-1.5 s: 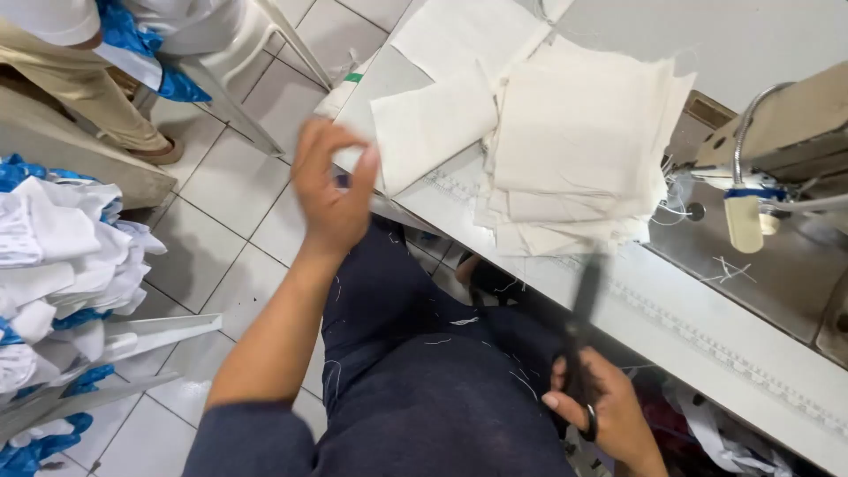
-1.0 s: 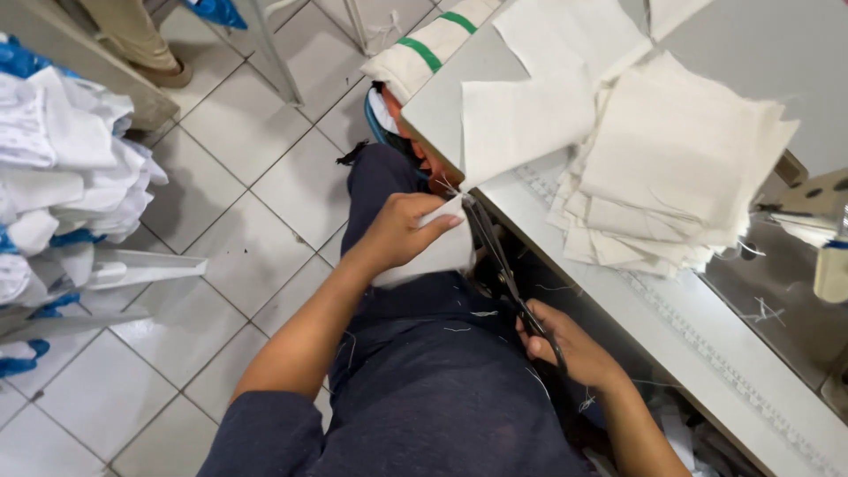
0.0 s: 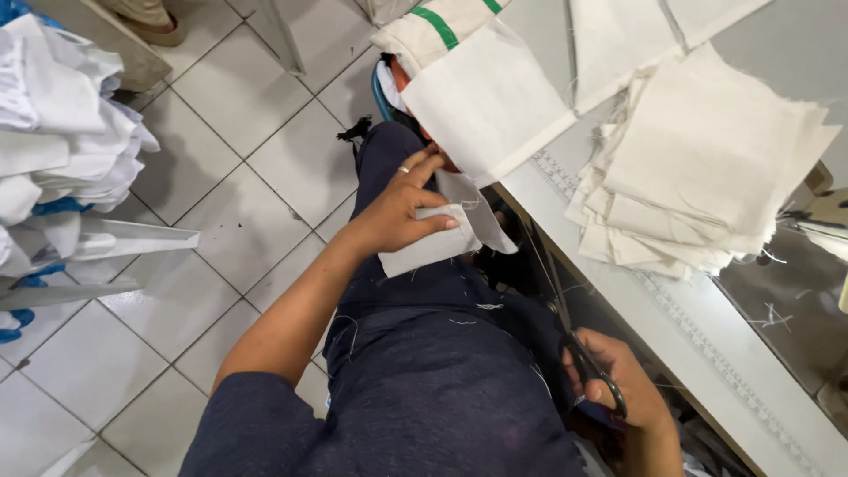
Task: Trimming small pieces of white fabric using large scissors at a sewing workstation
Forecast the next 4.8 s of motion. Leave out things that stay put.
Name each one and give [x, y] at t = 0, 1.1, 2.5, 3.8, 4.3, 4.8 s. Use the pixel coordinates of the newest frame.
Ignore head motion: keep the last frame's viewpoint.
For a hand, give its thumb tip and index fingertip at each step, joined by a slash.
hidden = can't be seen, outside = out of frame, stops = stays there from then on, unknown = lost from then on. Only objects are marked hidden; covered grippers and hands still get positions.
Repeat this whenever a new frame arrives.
large black scissors: [562, 318] [497, 291] [504, 297] [442, 297] [543, 305] [429, 291]
chain of stitched white fabric squares: [497, 103] [504, 97] [504, 97] [504, 97] [511, 94] [453, 146]
bunch of white fabric squares: [431, 241] [381, 277] [415, 261] [372, 294] [447, 212] [360, 280]
left hand: [455, 225]/[458, 218] [389, 269]/[390, 261] [424, 250]/[421, 245] [366, 294]/[367, 294] [472, 191]/[475, 180] [350, 291]/[368, 268]
right hand: [594, 389]/[568, 370] [533, 368]/[512, 346] [543, 372]/[524, 355] [488, 375]/[479, 349] [576, 382]/[550, 365] [467, 359]/[468, 341]

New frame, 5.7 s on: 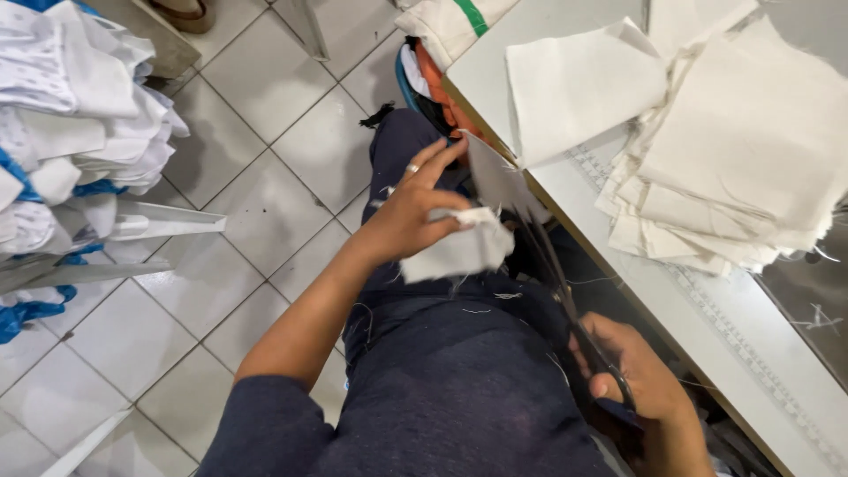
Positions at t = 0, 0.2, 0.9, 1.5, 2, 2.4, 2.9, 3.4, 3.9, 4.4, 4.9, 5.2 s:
large black scissors: [564, 299] [581, 299] [421, 290] [594, 304] [422, 288] [560, 291] [529, 289] [460, 287] [580, 301] [431, 285] [801, 403] [799, 426]
chain of stitched white fabric squares: [576, 93] [581, 92] [531, 84] [581, 74] [512, 87] [534, 88] [515, 102] [547, 79] [565, 73] [559, 82] [711, 48] [711, 48]
bunch of white fabric squares: [457, 245] [488, 200] [359, 286] [477, 171] [365, 296] [437, 267] [450, 225] [383, 284] [487, 220] [369, 308] [573, 203] [767, 133]
left hand: [469, 225]/[472, 221] [502, 193]/[510, 182] [327, 293]/[338, 249] [477, 187]/[505, 173] [338, 302]/[360, 278] [454, 248]/[461, 245] [421, 245]/[444, 238] [370, 276]/[375, 236] [491, 197]/[507, 185] [340, 324]/[371, 307] [746, 202]/[724, 225] outside/[829, 222]
right hand: [600, 386]/[578, 356] [614, 383]/[588, 362] [470, 369]/[468, 335] [623, 386]/[593, 364] [460, 361]/[462, 329] [594, 379]/[564, 350] [561, 362]/[559, 347] [510, 364]/[502, 341] [610, 381]/[583, 361] [476, 367]/[473, 334] outside/[729, 445] outside/[730, 455]

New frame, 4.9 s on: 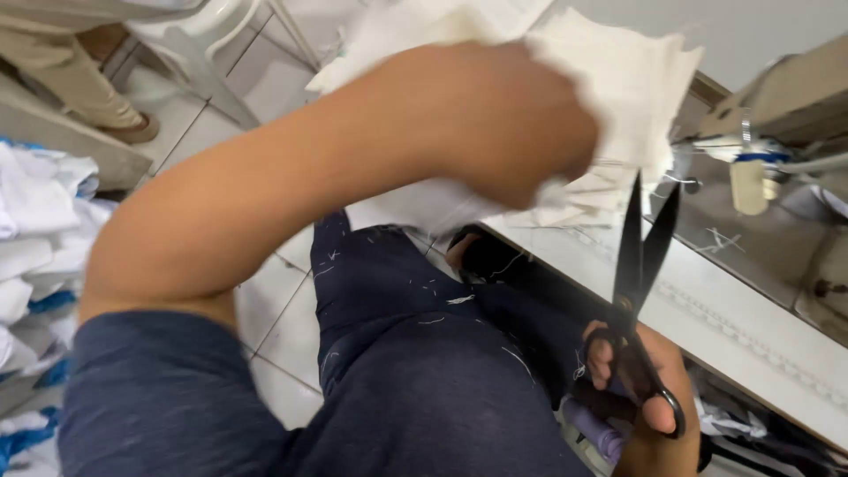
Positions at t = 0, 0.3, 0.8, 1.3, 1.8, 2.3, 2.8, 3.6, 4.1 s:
large black scissors: [625, 311] [664, 338] [517, 288] [402, 278] [393, 282] [452, 272] [329, 289] [395, 273] [370, 284]
chain of stitched white fabric squares: [417, 33] [417, 33] [417, 33] [333, 112] [373, 91] [372, 80] [340, 97] [328, 129] [352, 91]
bunch of white fabric squares: [437, 199] [599, 99] [559, 93] stops
bunch of white fabric squares: hidden hidden hidden [311, 271] [315, 280] [367, 220] [263, 326] [297, 275] [291, 301]
left hand: [516, 158]/[523, 181] [658, 144]/[649, 157] [358, 182]/[334, 156] [312, 259]/[302, 272] [307, 274]/[315, 273] [351, 217]/[364, 223] [255, 323]/[263, 315] [294, 270]/[297, 268] [281, 294]/[291, 287]
right hand: [680, 422]/[605, 372] [700, 450]/[629, 385] [562, 355]/[538, 346] [435, 330]/[442, 322] [434, 335]/[441, 327] [481, 329]/[493, 331] [365, 345]/[376, 327] [426, 324]/[434, 321] [405, 338]/[415, 329]

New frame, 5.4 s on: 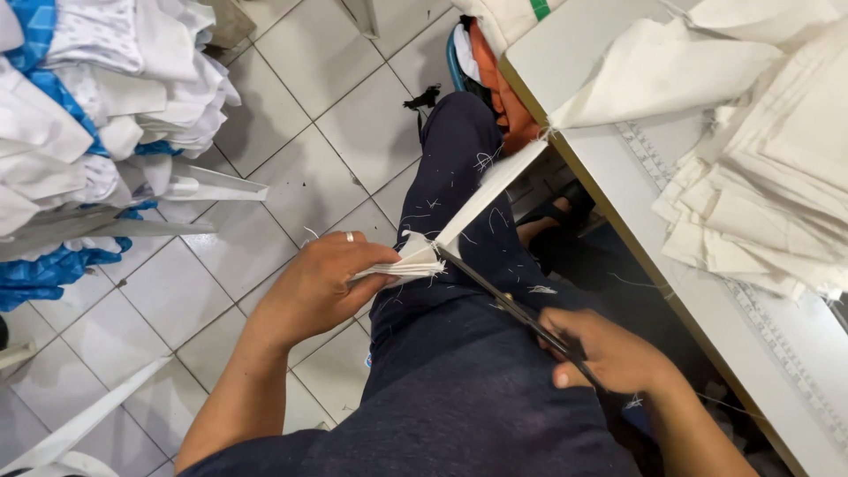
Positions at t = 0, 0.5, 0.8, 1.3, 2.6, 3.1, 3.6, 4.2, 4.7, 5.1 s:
large black scissors: [509, 305] [514, 303] [502, 282] [509, 283] [610, 304] [524, 269] [543, 289] [591, 278] [454, 279] [707, 338]
chain of stitched white fabric squares: [629, 86] [644, 85] [649, 74] [630, 71] [645, 69] [570, 132] [626, 88] [621, 99] [578, 62] [604, 16]
bunch of white fabric squares: [404, 264] [396, 257] [414, 263] [433, 262] [483, 106] [426, 223] [418, 267] [510, 155] [380, 273] [542, 282]
left hand: [391, 273]/[404, 264] [387, 267]/[402, 256] [411, 268]/[427, 259] [429, 271]/[438, 265] [540, 150]/[534, 144] [415, 227]/[426, 224] [411, 264]/[427, 196] [529, 160]/[539, 144] [374, 296]/[388, 287] [603, 255]/[714, 270]
right hand: [546, 381]/[551, 355] [551, 371]/[546, 345] [540, 357]/[539, 331] [538, 359]/[545, 332] [644, 395]/[608, 359] [554, 354]/[548, 323] [592, 390]/[565, 354] [624, 370]/[599, 346] [503, 367]/[500, 329] [791, 476]/[683, 392]

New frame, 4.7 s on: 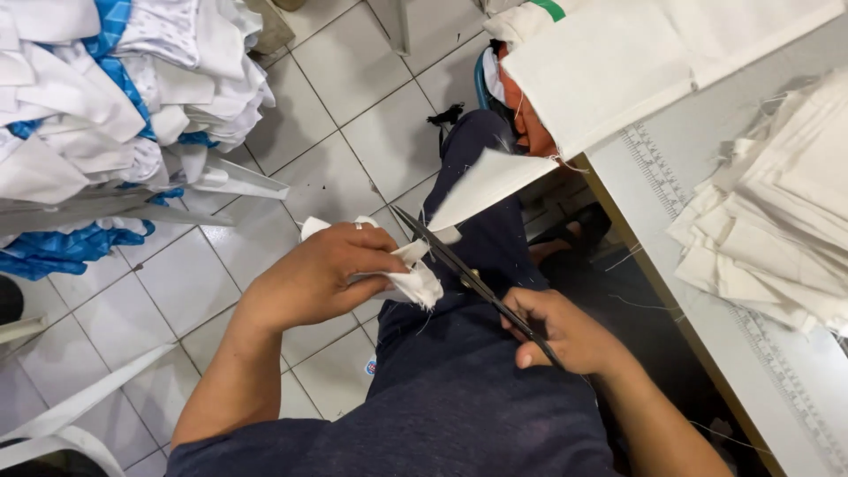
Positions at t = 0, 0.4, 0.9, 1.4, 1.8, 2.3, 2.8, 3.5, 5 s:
large black scissors: [470, 278] [713, 353] outside [684, 357] [824, 364] [811, 349] outside [572, 277] [603, 289]
chain of stitched white fabric squares: [603, 86] [631, 47] [631, 47] [631, 47] [631, 47] [631, 47] [631, 47] [630, 57] [600, 66]
bunch of white fabric squares: [398, 269] [541, 284] outside stops
bunch of white fabric squares: hidden hidden hidden hidden hidden hidden hidden [505, 208] [534, 186]
left hand: [394, 285]/[408, 278] [618, 254]/[721, 271] outside [542, 177]/[544, 168] [633, 172]/[628, 169] [571, 175]/[570, 177] [561, 178]/[545, 162] [516, 189]/[512, 184] [540, 173]/[537, 172]
right hand: [511, 365]/[510, 331] outside/[687, 408] outside outside/[671, 420] [838, 476]/[734, 400] [838, 460]/[726, 385] outside/[776, 437] [600, 357]/[581, 345] [626, 373]/[607, 358]

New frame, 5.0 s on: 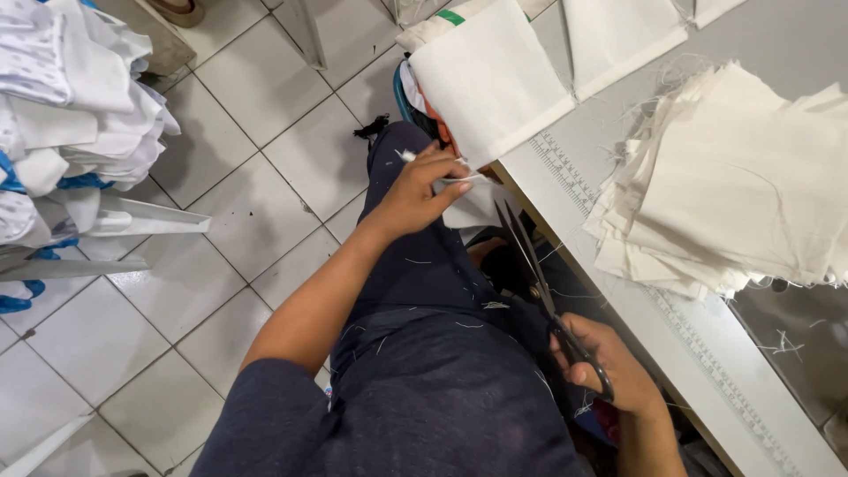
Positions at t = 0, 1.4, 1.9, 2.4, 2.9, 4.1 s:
large black scissors: [543, 291] [533, 294] [461, 292] [563, 305] [426, 289] [447, 295]
chain of stitched white fabric squares: [510, 80] [542, 93] [561, 87] [581, 95] [528, 113] [553, 101]
bunch of white fabric squares: [466, 199] [468, 229] [367, 314] [500, 213] [357, 311] [365, 298]
left hand: [470, 186]/[467, 185] [452, 223]/[454, 220] [372, 271]/[381, 264] [491, 205]/[490, 202] [348, 292]/[356, 281] [355, 292]/[361, 288]
right hand: [574, 371]/[555, 356] [563, 367]/[546, 355] [510, 376]/[494, 346] [589, 382]/[565, 365] [466, 368]/[466, 340] [498, 377]/[489, 349]

